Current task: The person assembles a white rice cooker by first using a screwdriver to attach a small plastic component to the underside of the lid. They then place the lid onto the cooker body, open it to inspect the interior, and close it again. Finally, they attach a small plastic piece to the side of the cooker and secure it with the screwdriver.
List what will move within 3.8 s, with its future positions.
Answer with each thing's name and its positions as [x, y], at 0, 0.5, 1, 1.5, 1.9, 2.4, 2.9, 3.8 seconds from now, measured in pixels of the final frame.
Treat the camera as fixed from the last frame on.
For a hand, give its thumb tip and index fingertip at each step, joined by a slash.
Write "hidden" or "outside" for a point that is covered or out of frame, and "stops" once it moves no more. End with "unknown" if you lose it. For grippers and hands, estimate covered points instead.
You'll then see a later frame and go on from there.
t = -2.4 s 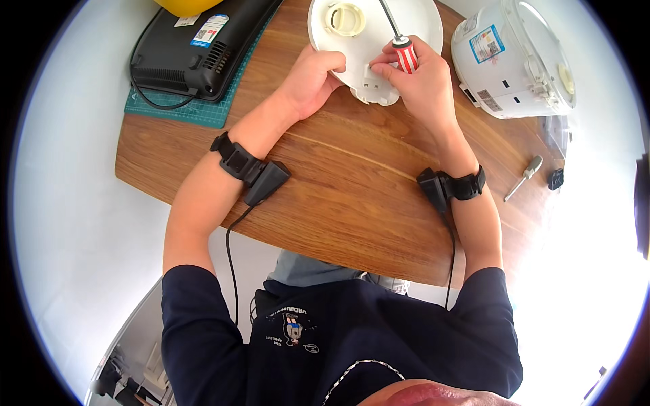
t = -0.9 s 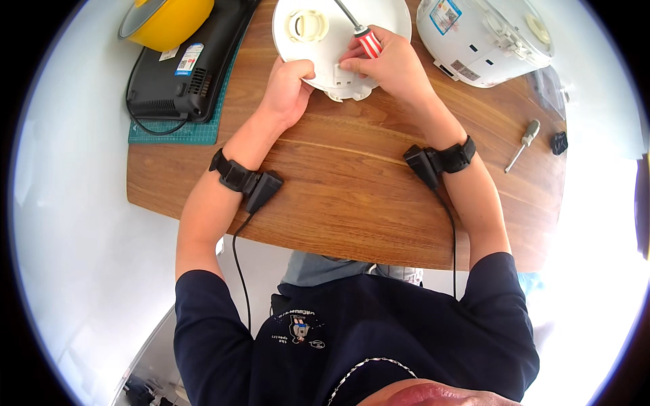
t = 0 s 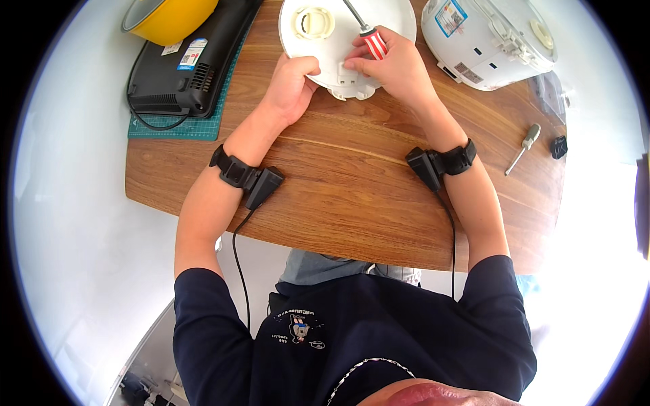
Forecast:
white rice cooker outer lid: [346, 33] [346, 33] [353, 29] [353, 29] [351, 28] [330, 25] [312, 19] [315, 21]
stars-and-stripes screwdriver: [373, 41] [372, 39] [378, 39] [377, 39] [378, 39] [402, 28] [379, 45] [377, 50]
left hand: [317, 65]/[332, 41] [331, 55]/[333, 35] [343, 64]/[336, 37] [344, 65]/[335, 40] [343, 63]/[336, 40] [329, 54]/[316, 33] [314, 46]/[298, 26] [316, 46]/[298, 25]
right hand: [349, 62]/[357, 48] [350, 63]/[357, 48] [349, 59]/[359, 49] [348, 60]/[359, 47] [349, 57]/[358, 47] [386, 45]/[388, 28] [396, 54]/[383, 33] [395, 57]/[380, 40]

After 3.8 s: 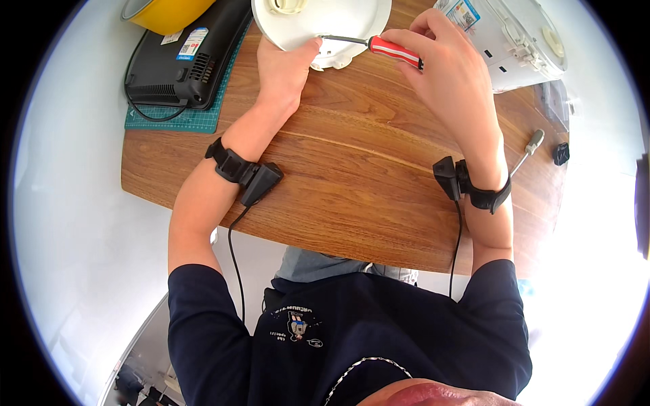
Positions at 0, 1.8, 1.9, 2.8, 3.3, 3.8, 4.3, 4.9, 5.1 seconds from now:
white rice cooker outer lid: [321, 14] [319, 12] [316, 12] [316, 13] [319, 14] [315, 14] [315, 11] [316, 4] [294, 1]
stars-and-stripes screwdriver: [385, 47] [378, 69] [378, 68] [375, 68] [374, 73] [369, 74] [366, 74] [365, 75] [386, 65]
left hand: [321, 40]/[303, 17] [312, 37]/[298, 16] [312, 37]/[298, 16] [312, 36]/[298, 17] [313, 36]/[299, 17] [308, 36]/[297, 21] [305, 34]/[297, 20] [304, 34]/[288, 15] [288, 29]/[270, 12]
right hand: [403, 54]/[389, 36] [420, 84]/[414, 78] [418, 84]/[414, 77] [415, 85]/[409, 80] [407, 89]/[409, 79] [387, 97]/[392, 85] [388, 90]/[379, 94] [390, 88]/[375, 98] [406, 91]/[390, 88]

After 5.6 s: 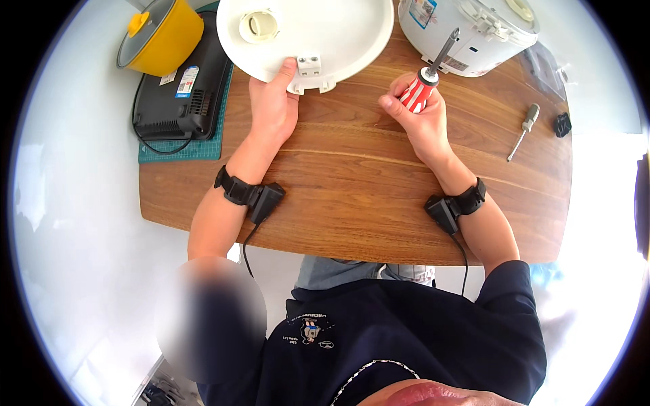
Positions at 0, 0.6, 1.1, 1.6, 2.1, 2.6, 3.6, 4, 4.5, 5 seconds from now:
white rice cooker outer lid: [305, 28] [350, 49] [310, 97] [306, 98] [286, 89] [239, 45] outside outside outside outside
stars-and-stripes screwdriver: [420, 88] [448, 82] [417, 86] [408, 83] [389, 79] [379, 82] [396, 94] stops
left hand: [292, 58]/[284, 43] [256, 71]/[303, 43] [256, 84]/[305, 71] [259, 94]/[303, 78] [251, 85]/[293, 67] [210, 32]/[251, 9] outside unknown
right hand: [381, 97]/[394, 90] [413, 81]/[430, 56] [384, 102]/[390, 67] [376, 102]/[381, 76] [372, 94]/[372, 94] [387, 97]/[391, 76] [401, 75]/[409, 61] [565, 47]/[570, 25] unknown

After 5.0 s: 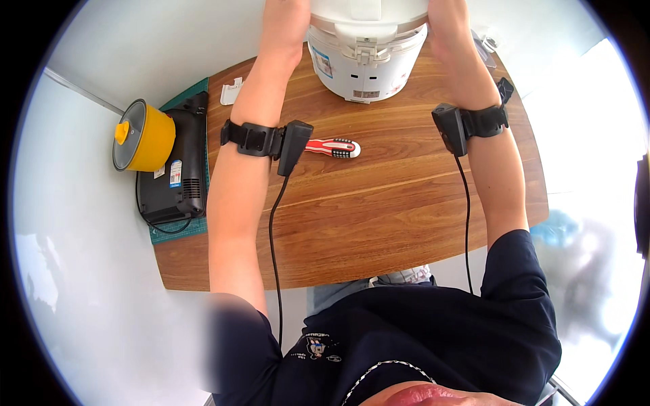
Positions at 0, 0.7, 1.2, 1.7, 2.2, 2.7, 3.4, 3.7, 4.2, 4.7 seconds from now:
white rice cooker outer lid: [366, 12] [370, 8] [368, 16] [366, 19] [370, 50] [353, 52] [321, 76] [313, 82] [313, 82] [317, 79]
stars-and-stripes screwdriver: [321, 147] [321, 147] [321, 147] [321, 147] [321, 147] [321, 147] [282, 175] [274, 198] [259, 192] [260, 192]
white rice cooker body: [366, 66] [366, 66] [366, 66] [365, 72] [367, 104] [353, 106] [328, 136] [322, 137] [322, 137] [325, 144]
left hand: outside outside [307, 8]/outside [312, 30]/[293, 14] [322, 64]/[308, 27] [344, 143]/[296, 113] [274, 149]/[272, 130] [273, 166]/[265, 128] [262, 152]/[253, 116] [288, 147]/[245, 73]
right hand: outside outside [420, 3]/outside [423, 18]/[417, 8] [412, 112]/[433, 82] [427, 43]/[407, 43] [393, 123]/[392, 101] [397, 115]/[399, 94] [414, 45]/[394, 24] [405, 53]/[380, 33]

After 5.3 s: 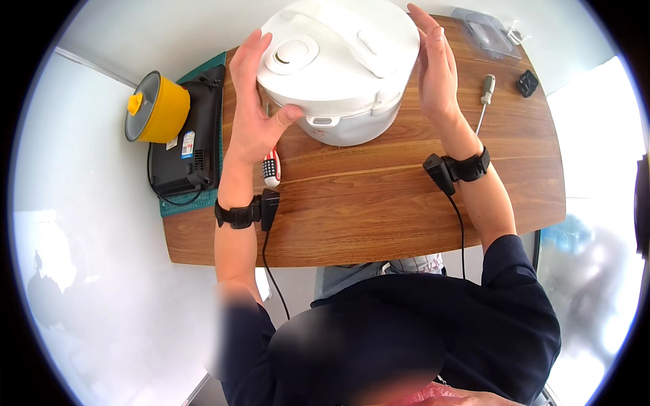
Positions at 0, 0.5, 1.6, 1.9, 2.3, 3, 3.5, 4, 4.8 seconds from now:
white rice cooker outer lid: [339, 49] [329, 33] [448, 2] outside outside outside outside outside outside
hinged metal inner lid: hidden [346, 86] [339, 43] [339, 38] [337, 41] [318, 22] [296, 12] [303, 24] [317, 20]
left hand: [310, 121]/[268, 36] [284, 97]/[253, 26] [326, 96]/[316, 81] [323, 87]/[314, 74] [312, 105]/[297, 60] [288, 68]/[203, 28] [286, 58]/[186, 13] [288, 50]/[221, 1] [269, 37]/[245, 3]
right hand: [438, 26]/[410, 10] [410, 21]/outside [427, 4]/outside outside outside outside outside outside outside

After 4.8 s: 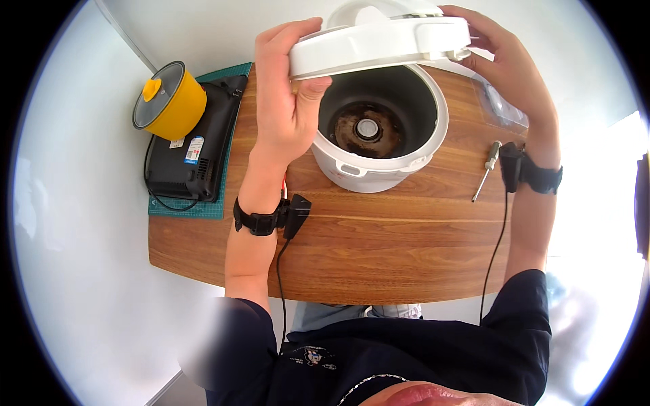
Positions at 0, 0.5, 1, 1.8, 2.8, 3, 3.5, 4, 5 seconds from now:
white rice cooker outer lid: [378, 39] [372, 12] [372, 11] [364, 16] [364, 18] [367, 14] [363, 18] [365, 13] [365, 7]
hinged metal inner lid: [378, 67] [377, 32] [379, 29] [372, 28] [370, 31] [373, 26] [369, 37] [371, 29] [375, 21]
left hand: [335, 72]/[319, 25] [311, 47]/[298, 13] [303, 46]/[289, 11] [301, 50]/[278, 11] [282, 56]/[270, 23] [281, 55]/[266, 19] [286, 74]/[267, 25] [291, 64]/[279, 19] [296, 52]/[282, 13]
right hand: [455, 49]/[444, 13] [448, 29]/[440, 3] [457, 24]/outside [430, 30]/[431, 4] [430, 27]/[431, 7] [431, 26]/[430, 5] [429, 26]/[429, 9] [431, 28]/outside [405, 8]/outside

